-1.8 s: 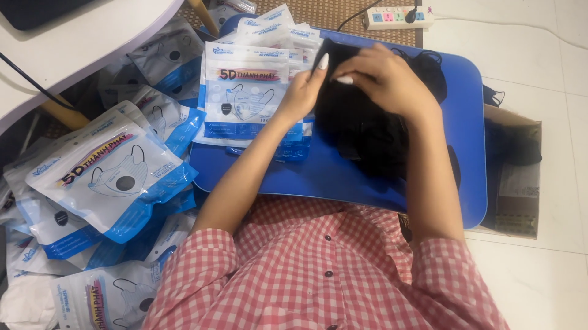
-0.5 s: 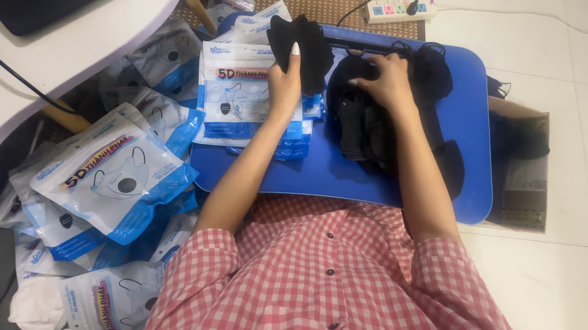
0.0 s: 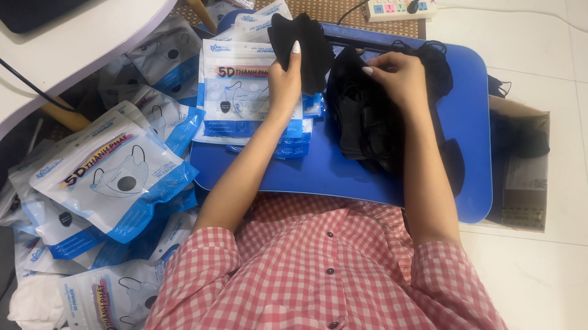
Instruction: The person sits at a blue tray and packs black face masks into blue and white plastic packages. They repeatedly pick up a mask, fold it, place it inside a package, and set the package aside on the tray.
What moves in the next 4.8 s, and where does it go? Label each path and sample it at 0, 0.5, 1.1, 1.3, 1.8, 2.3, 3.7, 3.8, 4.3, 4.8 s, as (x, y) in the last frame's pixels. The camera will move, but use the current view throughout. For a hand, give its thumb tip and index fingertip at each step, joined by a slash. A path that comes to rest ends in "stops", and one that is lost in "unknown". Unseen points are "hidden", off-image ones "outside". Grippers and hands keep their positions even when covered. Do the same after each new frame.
stack of black face masks: (302, 51) (312, 58) (302, 48) (305, 47) (305, 48) (299, 45) stops
black face mask: (349, 72) (342, 61) hidden hidden hidden hidden hidden hidden hidden hidden
black face mask: hidden hidden hidden (349, 77) (348, 76) (376, 60) hidden hidden hidden hidden
left hand: (297, 47)/(302, 69) (310, 47)/(309, 80) (298, 46)/(303, 60) (299, 46)/(303, 59) (300, 46)/(303, 65) (292, 44)/(295, 56) (303, 49)/(304, 67) (296, 47)/(296, 56) stops
right hand: (368, 67)/(371, 63) (365, 43)/(374, 45) (363, 62)/(365, 57) (353, 72)/(362, 64) (359, 74)/(361, 66) (391, 48)/(394, 41) (369, 61)/(367, 51) (358, 76)/(365, 63) (360, 77)/(363, 67) (360, 82)/(358, 68)

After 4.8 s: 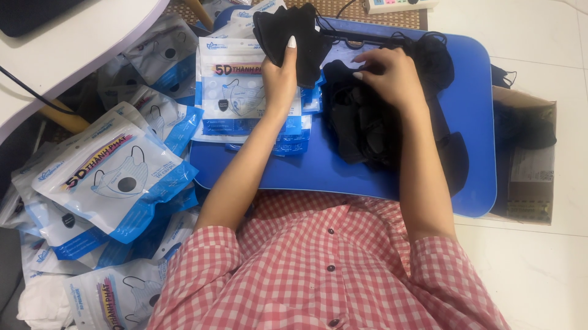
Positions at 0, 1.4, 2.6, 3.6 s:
stack of black face masks: (292, 42) (311, 56) (314, 48) (300, 40)
black face mask: (342, 75) (337, 54) hidden hidden
left hand: (293, 43)/(292, 50) (326, 56)/(334, 59) (310, 47)/(309, 77) (295, 45)/(295, 42)
right hand: (358, 77)/(355, 63) (363, 42)/(363, 40) (352, 66)/(338, 37) (351, 54)/(336, 54)

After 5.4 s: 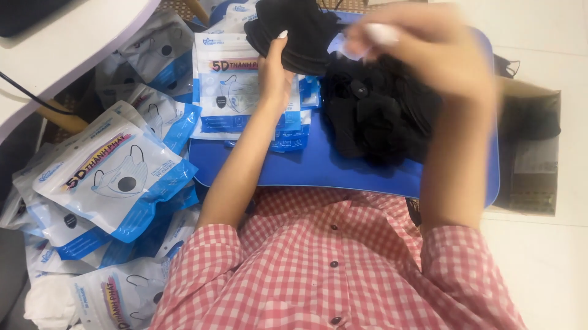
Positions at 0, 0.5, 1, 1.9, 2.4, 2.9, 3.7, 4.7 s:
stack of black face masks: (292, 35) (296, 35) (296, 37) (290, 23) (288, 31) (289, 35) (320, 52) (296, 41)
black face mask: hidden (343, 64) (355, 42) hidden hidden hidden hidden hidden
black face mask: hidden hidden hidden hidden (366, 62) (357, 20) hidden hidden
left hand: (285, 38)/(281, 39) (288, 37)/(284, 39) (295, 35)/(291, 39) (295, 38)/(286, 20) (287, 34)/(287, 31) (285, 33)/(283, 33) (294, 38)/(304, 38) (297, 39)/(292, 37)
right hand: (374, 38)/(360, 53) (347, 65)/(352, 59) (377, 20)/(378, 18) (358, 39)/(356, 39) (365, 51)/(362, 49) (385, 12)/(389, 9) (360, 41)/(351, 50) (363, 66)/(352, 56)

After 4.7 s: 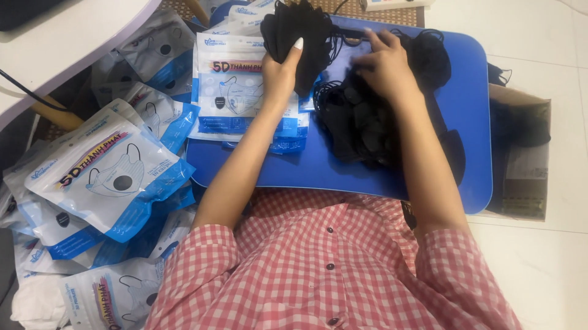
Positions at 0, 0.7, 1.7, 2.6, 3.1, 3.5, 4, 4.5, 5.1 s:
stack of black face masks: (299, 43) (297, 43) (295, 42) (315, 53) (313, 53) (320, 54) (329, 55) (304, 19) (354, 47)
black face mask: (366, 78) (383, 25) hidden hidden hidden hidden hidden hidden hidden
black face mask: hidden (373, 78) (369, 74) (363, 50) hidden hidden hidden hidden hidden
left hand: (300, 41)/(294, 39) (294, 38)/(289, 38) (292, 38)/(288, 43) (315, 49)/(317, 47) (310, 48)/(319, 51) (317, 52)/(321, 49) (334, 71)/(327, 32) (296, 21)/(293, 15) (330, 17)/outside
right hand: (363, 70)/(352, 60) (415, 1)/(419, 13) (357, 87)/(373, 67) (377, 32)/(375, 38) (320, 65)/(339, 23) (346, 52)/(344, 30) (332, 51)/(336, 18) (355, 46)/(373, 42) (330, 53)/(335, 54)

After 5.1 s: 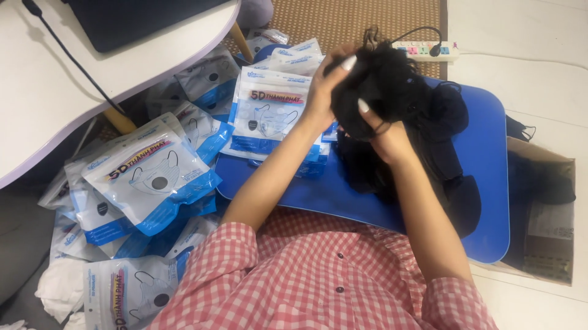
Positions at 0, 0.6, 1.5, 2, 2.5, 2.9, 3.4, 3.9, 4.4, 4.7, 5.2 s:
stack of black face masks: (375, 90) (366, 94) (365, 92) (364, 98) (372, 90) (358, 109) (368, 98) (351, 85) (352, 97) (379, 93) (401, 93)
left hand: (357, 64)/(354, 47) (356, 77)/(351, 71) (353, 82)/(357, 69) (348, 85)/(356, 80) (339, 72)/(349, 56) (327, 67)/(337, 80) (340, 79)/(349, 62) (328, 73)/(329, 60) (347, 75)/(349, 67) (333, 81)/(322, 62) (280, 93)/(283, 77)
right hand: (354, 92)/(358, 94) (344, 111)/(350, 117) (353, 106)/(348, 117) (354, 119)/(345, 115) (355, 103)/(353, 103) (347, 136)/(333, 128) (352, 114)/(354, 105) (337, 125)/(359, 92) (358, 131)/(359, 87) (371, 110)/(380, 92) (389, 106)/(390, 95)

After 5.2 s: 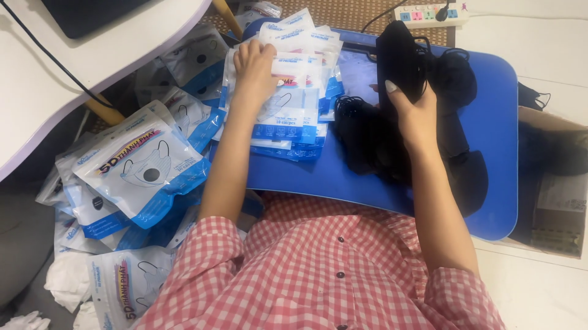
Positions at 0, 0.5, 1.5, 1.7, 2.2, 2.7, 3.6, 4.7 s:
stack of black face masks: (401, 66) (402, 71) (395, 97) (387, 95) (380, 103) (377, 107) (380, 85) hidden
blue and white plastic mask package: (274, 97) (281, 77) (379, 63) (373, 61) (361, 47) (368, 55) (361, 23) (378, 59)
left hand: (272, 74)/(274, 55) (277, 54)/(273, 45) (355, 94)/(360, 63) (364, 100)/(358, 64) (352, 107)/(355, 70) (352, 99)/(355, 71) (337, 73)/(338, 36) (380, 134)/(392, 80)
right hand: (388, 82)/(389, 69) (389, 84)/(387, 78) (371, 75)/(376, 67) (369, 80)/(373, 65) (364, 86)/(381, 61) (364, 89)/(379, 65) (376, 106)/(388, 74) (397, 74)/(398, 88)

